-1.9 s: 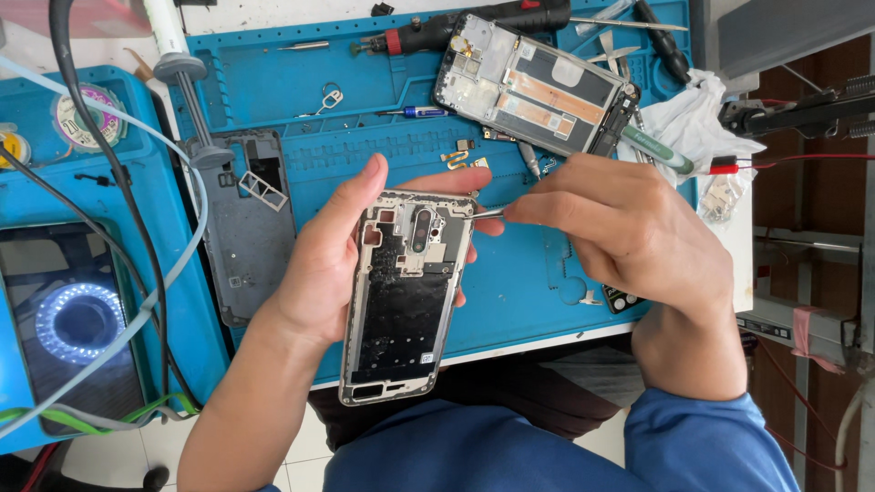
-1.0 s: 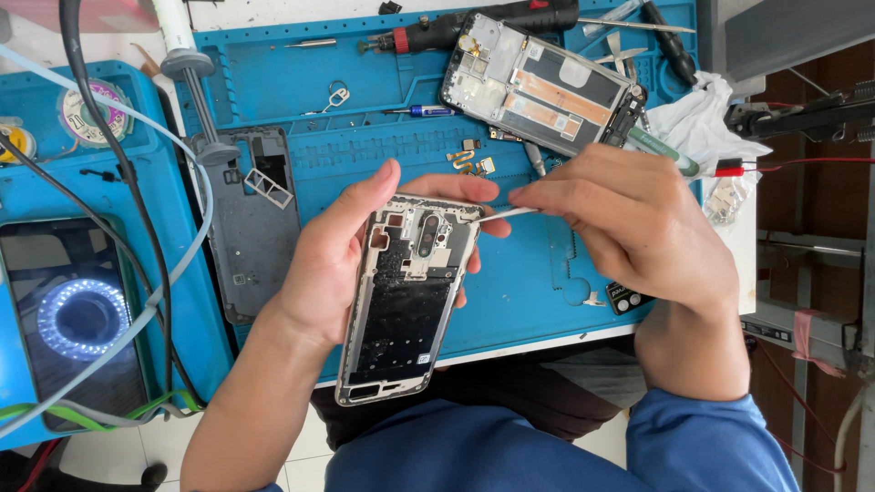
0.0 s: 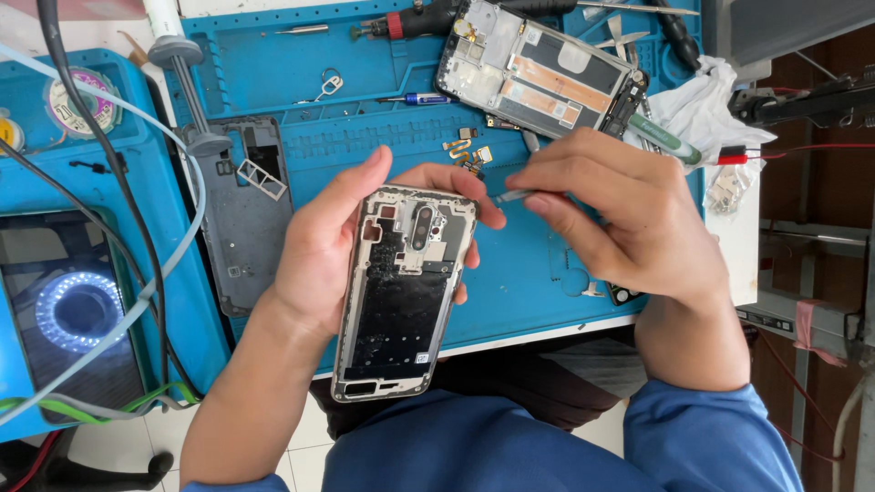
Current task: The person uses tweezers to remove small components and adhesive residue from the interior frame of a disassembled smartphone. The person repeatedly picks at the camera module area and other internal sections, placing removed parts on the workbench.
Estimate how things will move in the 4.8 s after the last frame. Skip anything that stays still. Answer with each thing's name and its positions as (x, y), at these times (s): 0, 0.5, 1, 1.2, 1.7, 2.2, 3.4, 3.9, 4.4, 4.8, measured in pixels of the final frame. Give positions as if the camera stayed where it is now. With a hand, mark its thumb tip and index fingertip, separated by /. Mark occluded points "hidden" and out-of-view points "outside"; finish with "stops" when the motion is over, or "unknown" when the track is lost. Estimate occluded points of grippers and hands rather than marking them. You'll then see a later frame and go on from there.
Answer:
silver phone midframe with black sheet and camera lens cover: (402, 294) (403, 291) (402, 290) (401, 290) (402, 285) (409, 270) (407, 265) (402, 272) stops
metal tweezers: (517, 195) (519, 170) (542, 176) (531, 180) (503, 190) (473, 201) hidden hidden hidden (481, 186)
left hand: (389, 159)/(478, 204) (380, 154)/(473, 196) (380, 151)/(472, 193) (378, 152)/(471, 197) (353, 140)/(473, 180) (359, 159)/(482, 161) (357, 158)/(474, 156) (362, 152)/(474, 160) (378, 153)/(480, 171) (379, 146)/(486, 173)
right hand: (537, 204)/(519, 197) (534, 184)/(518, 179) (515, 181)/(512, 179) (531, 169)/(575, 212) (590, 151)/(590, 151) (514, 220)/(485, 188) (519, 196)/(470, 174) (530, 190)/(466, 175) (520, 192)/(471, 184) (533, 179)/(490, 198)

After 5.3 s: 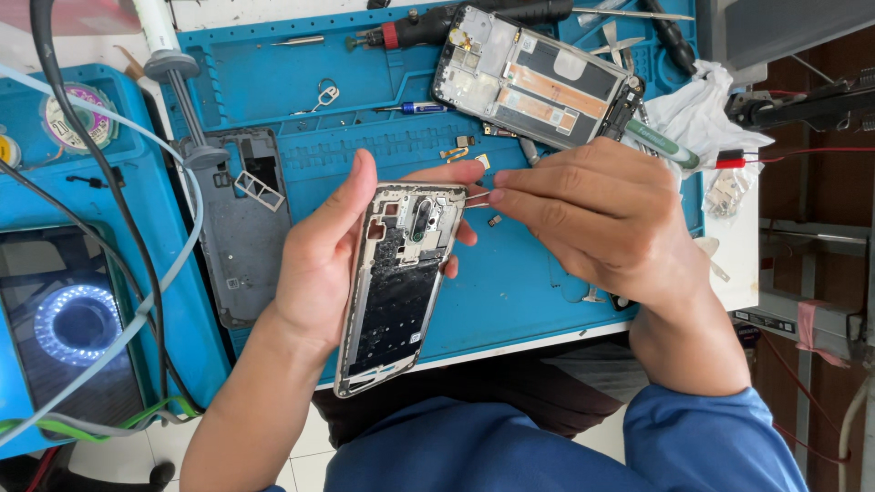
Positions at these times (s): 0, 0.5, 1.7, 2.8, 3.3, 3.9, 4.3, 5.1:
metal tweezers: (481, 200) (477, 203) (483, 223) (499, 208) (548, 172) (650, 147) (666, 111) (571, 179)
left hand: (368, 160)/(483, 180) (372, 163)/(482, 182) (390, 168)/(491, 210) (377, 159)/(485, 198) (365, 153)/(481, 187) (368, 154)/(484, 189) (362, 151)/(477, 181) (335, 141)/(475, 169)
right hand: (525, 215)/(499, 208) (516, 214)/(491, 209) (530, 225)/(497, 228) (535, 217)/(525, 216) (544, 182)/(537, 169) (612, 124)/(598, 142) (639, 87)/(638, 111) (575, 181)/(583, 84)

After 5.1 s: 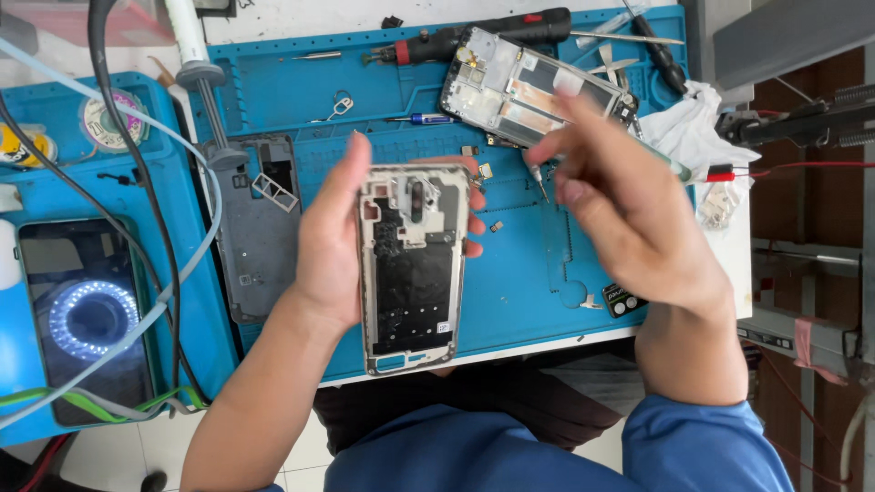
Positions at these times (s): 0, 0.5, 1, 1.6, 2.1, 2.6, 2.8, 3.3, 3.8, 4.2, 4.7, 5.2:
silver phone midframe with black sheet and camera lens cover: (412, 268) (387, 233) (413, 158) (367, 147) (370, 146) (507, 204) (547, 248) (425, 191) (404, 179) (400, 178) (399, 178) (393, 182)
metal tweezers: (568, 185) (515, 222) (531, 189) (542, 202) (542, 207) hidden hidden hidden (429, 270) (425, 270) (430, 265) (435, 260)
left hand: (352, 143)/(479, 173) (286, 145)/(418, 130) (474, 234)/(476, 202) (447, 213)/(442, 190) (457, 221)/(448, 191) (200, 234)/(446, 186) (459, 245)/(510, 264) (420, 205)/(459, 153) (391, 188)/(429, 124) (393, 190)/(420, 126) (409, 193)/(409, 122) (410, 198)/(397, 134)
right hand: (571, 187)/(578, 97) (486, 258)/(479, 227) (509, 214)/(506, 215) (509, 227)/(502, 215) (511, 225)/(507, 222) (614, 182)/(605, 163) (599, 214)/(591, 179) (586, 187)/(568, 129) (458, 296)/(429, 256) (462, 292)/(427, 259) stops

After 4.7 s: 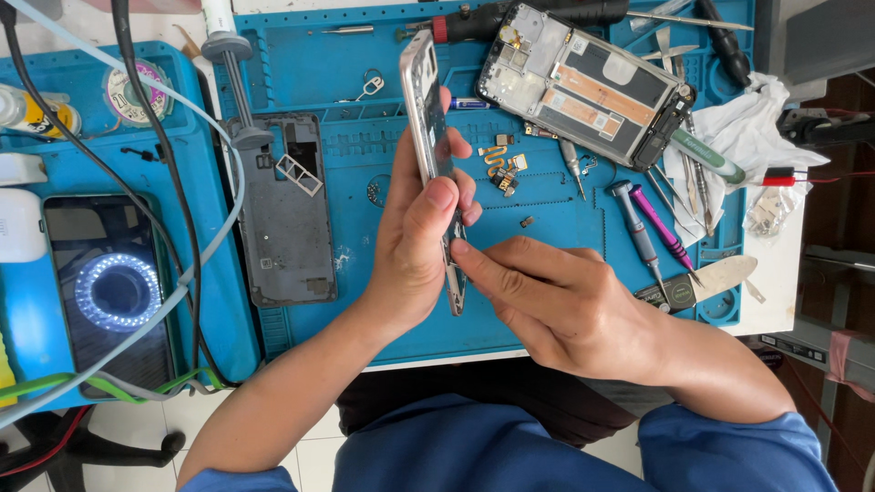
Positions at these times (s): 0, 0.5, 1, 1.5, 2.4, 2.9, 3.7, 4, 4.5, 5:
silver phone midframe with black sheet and camera lens cover: (433, 167) (426, 170) (451, 180) (445, 175) (402, 165) (401, 168) (454, 176) (448, 174) (443, 167) (456, 170)
metal tweezers: (462, 262) (468, 258) (474, 253) (539, 243) (536, 248) (523, 251) (462, 246) (462, 245) (512, 251) (525, 249)
left hand: (446, 185)/(446, 105) (445, 189)/(432, 117) (442, 175)/(481, 127) (435, 164)/(471, 123) (425, 190)/(387, 109) (411, 181)/(399, 118) (437, 161)/(485, 138) (428, 160)/(485, 142) (426, 161)/(494, 141) (434, 168)/(499, 142)
right hand: (499, 293)/(461, 258) (496, 291)/(464, 255) (501, 263)/(488, 250) (526, 265)/(489, 246) (523, 273)/(488, 241) (509, 273)/(474, 247) (529, 245)/(481, 244) (502, 263)/(473, 239) (491, 273)/(481, 240) (493, 291)/(499, 245)

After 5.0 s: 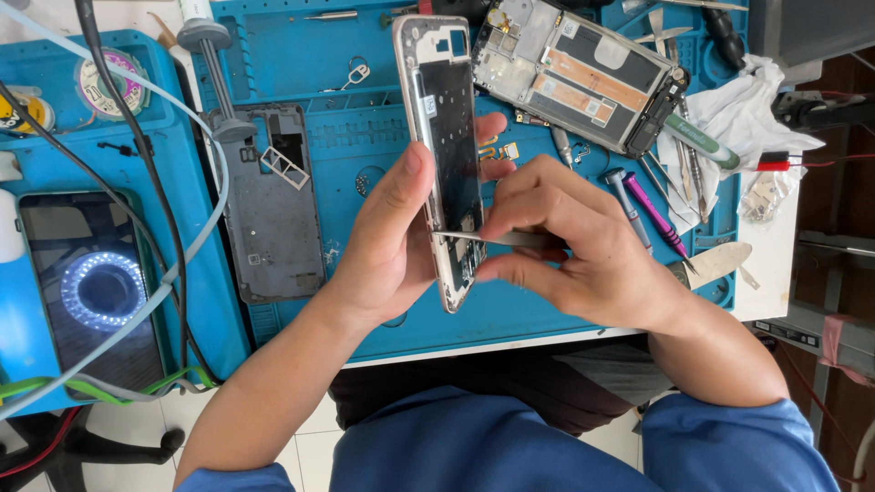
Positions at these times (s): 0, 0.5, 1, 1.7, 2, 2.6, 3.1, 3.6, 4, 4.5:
silver phone midframe with black sheet and camera lens cover: (444, 160) (447, 161) (457, 165) (475, 179) (479, 180) (462, 167) (471, 174) (456, 168) (434, 156) (432, 147)
metal tweezers: (517, 241) (527, 242) (530, 239) (491, 236) (534, 246) (511, 222) (619, 180) (623, 186) (605, 207) (570, 210)
left hand: (420, 159)/(489, 130) (422, 161)/(492, 131) (430, 167)/(504, 139) (450, 177)/(522, 155) (453, 172)/(525, 160) (430, 162)/(503, 135) (409, 138)/(519, 137) (387, 141)/(506, 123) (452, 200)/(473, 135) (464, 206)/(490, 139)
right hand: (485, 284)/(490, 237) (490, 281)/(490, 239) (494, 274)/(505, 234) (515, 249)/(500, 234) (506, 277)/(511, 241) (530, 239)/(500, 224) (572, 186)/(565, 180) (579, 173)/(578, 191) (523, 222)/(542, 176) (492, 224)/(520, 192)

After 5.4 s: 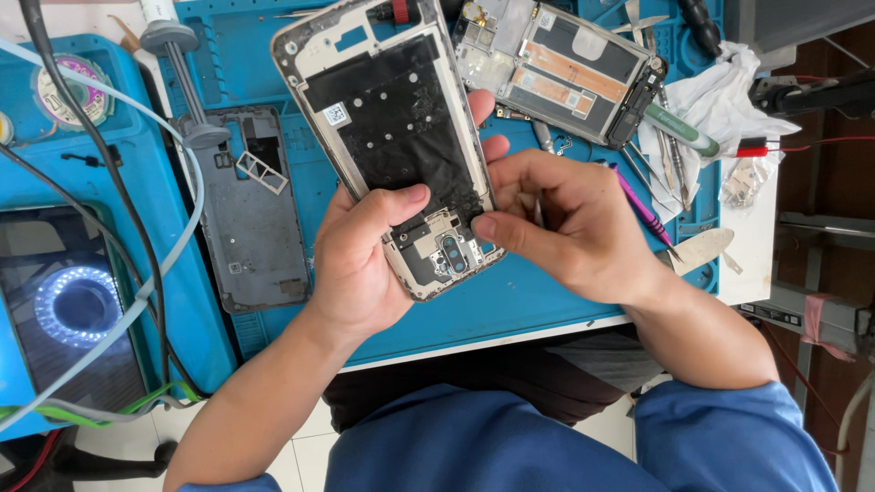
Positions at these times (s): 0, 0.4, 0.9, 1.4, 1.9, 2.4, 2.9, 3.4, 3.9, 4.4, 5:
left hand: (427, 199)/(459, 114) (435, 207)/(469, 123) (440, 208)/(475, 136) (429, 206)/(456, 126) (445, 215)/(478, 148) (439, 209)/(464, 124) (447, 212)/(480, 142) (440, 207)/(461, 124) (450, 208)/(478, 132) (440, 204)/(467, 133) (445, 211)/(472, 135)
right hand: (479, 232)/(485, 213) (494, 217)/(499, 225) (474, 226)/(494, 226) (487, 239)/(466, 208) (482, 219)/(519, 236) (477, 233)/(469, 212) (477, 216)/(496, 225) (477, 234)/(468, 206) (482, 202)/(526, 226) (486, 216)/(500, 226) (500, 204)/(506, 229)

